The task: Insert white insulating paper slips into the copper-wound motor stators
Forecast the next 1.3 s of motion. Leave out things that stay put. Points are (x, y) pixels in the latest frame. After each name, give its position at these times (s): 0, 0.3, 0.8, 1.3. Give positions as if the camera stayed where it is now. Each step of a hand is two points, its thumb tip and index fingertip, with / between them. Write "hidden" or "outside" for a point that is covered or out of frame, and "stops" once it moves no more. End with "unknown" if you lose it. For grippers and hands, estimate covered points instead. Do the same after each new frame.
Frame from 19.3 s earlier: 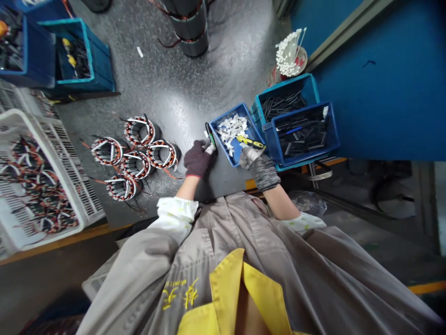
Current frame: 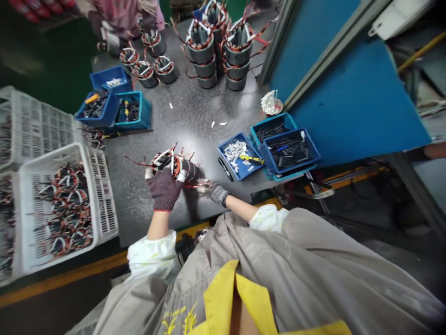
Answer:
copper-wound stator with long lead wires: (166, 167) (169, 175) (167, 174) (173, 184)
blue bin of black sleeves: (289, 153) (289, 148) (276, 126) (274, 127)
left hand: (181, 173)/(171, 171) (187, 180)/(173, 183) (186, 176)/(172, 178) (192, 187)/(180, 186)
right hand: (195, 185)/(196, 184) (267, 163)/(274, 163) (264, 140)/(270, 136) (268, 159)/(279, 161)

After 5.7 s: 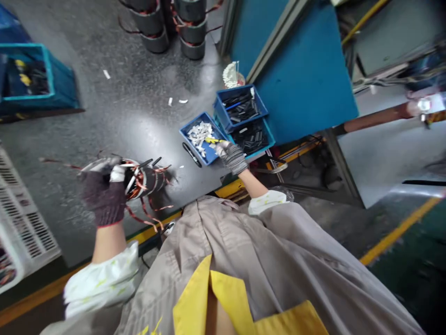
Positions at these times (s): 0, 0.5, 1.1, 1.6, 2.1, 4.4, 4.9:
copper-wound stator with long lead wires: hidden (129, 179) (136, 179) (136, 179) (137, 178) (134, 179) (140, 177)
right hand: (219, 149)/(218, 149) (250, 137)/(250, 138) (182, 164)/(178, 163) (179, 166)/(175, 165) (176, 163)/(174, 164) (131, 199)/(135, 200) (124, 160)/(126, 150)

